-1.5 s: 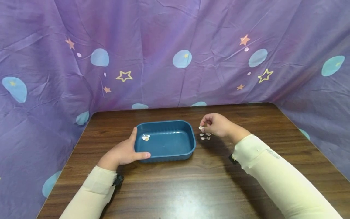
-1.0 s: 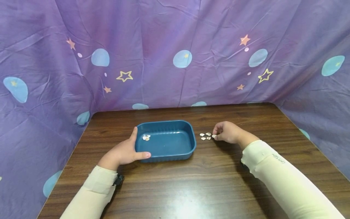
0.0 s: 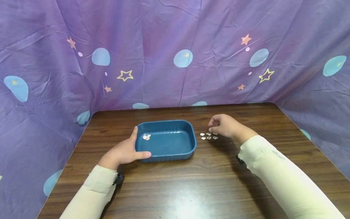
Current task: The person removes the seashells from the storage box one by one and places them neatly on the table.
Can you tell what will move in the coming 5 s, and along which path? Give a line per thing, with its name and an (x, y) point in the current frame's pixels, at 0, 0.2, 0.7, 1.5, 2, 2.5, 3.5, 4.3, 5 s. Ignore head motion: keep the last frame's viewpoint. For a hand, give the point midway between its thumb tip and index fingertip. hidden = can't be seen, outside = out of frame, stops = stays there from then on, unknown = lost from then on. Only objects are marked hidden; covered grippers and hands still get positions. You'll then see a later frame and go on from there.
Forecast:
small beige seashell: (148, 139) (148, 139) (148, 139) (148, 139) hidden hidden (153, 146) stops
right hand: (214, 129) (204, 123) (177, 126) (156, 135) (152, 140) (153, 141) (158, 146) stops

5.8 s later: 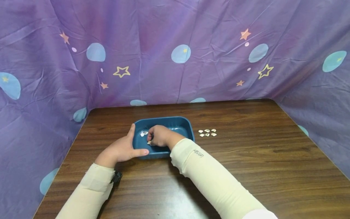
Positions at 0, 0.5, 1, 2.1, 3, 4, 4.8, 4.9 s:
small beige seashell: (149, 142) (153, 134) (184, 122) (202, 139) stops
right hand: (155, 142) (159, 134) (188, 124) (207, 139) (206, 133) (162, 126) (151, 131) (151, 131)

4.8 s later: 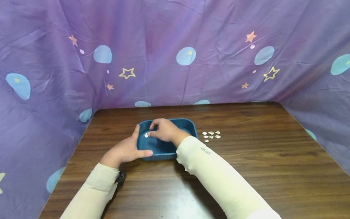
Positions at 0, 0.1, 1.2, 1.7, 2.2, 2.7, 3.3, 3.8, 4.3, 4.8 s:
right hand: (155, 132) (155, 132) (158, 138) (160, 140) (160, 141) (161, 141) (161, 142) (161, 142) (159, 140) (161, 136)

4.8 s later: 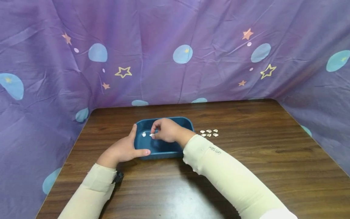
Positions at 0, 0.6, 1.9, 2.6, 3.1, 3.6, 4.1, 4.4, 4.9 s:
small white seashell with dark spot: (152, 135) (187, 124) (209, 139) stops
right hand: (158, 135) (193, 125) (214, 139) (205, 127) (175, 126) (160, 129) (153, 133) (152, 136) (150, 137)

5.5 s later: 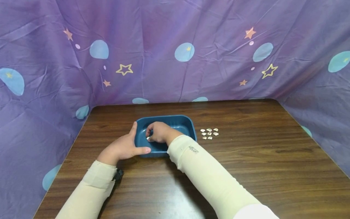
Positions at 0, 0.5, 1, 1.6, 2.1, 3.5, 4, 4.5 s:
small round white seashell: (148, 138) (148, 139) (149, 138) (149, 138) (149, 138) (197, 123) (216, 133) (216, 138)
right hand: (154, 138) (155, 138) (155, 138) (155, 138) (156, 138) (202, 124) (220, 134) (220, 138)

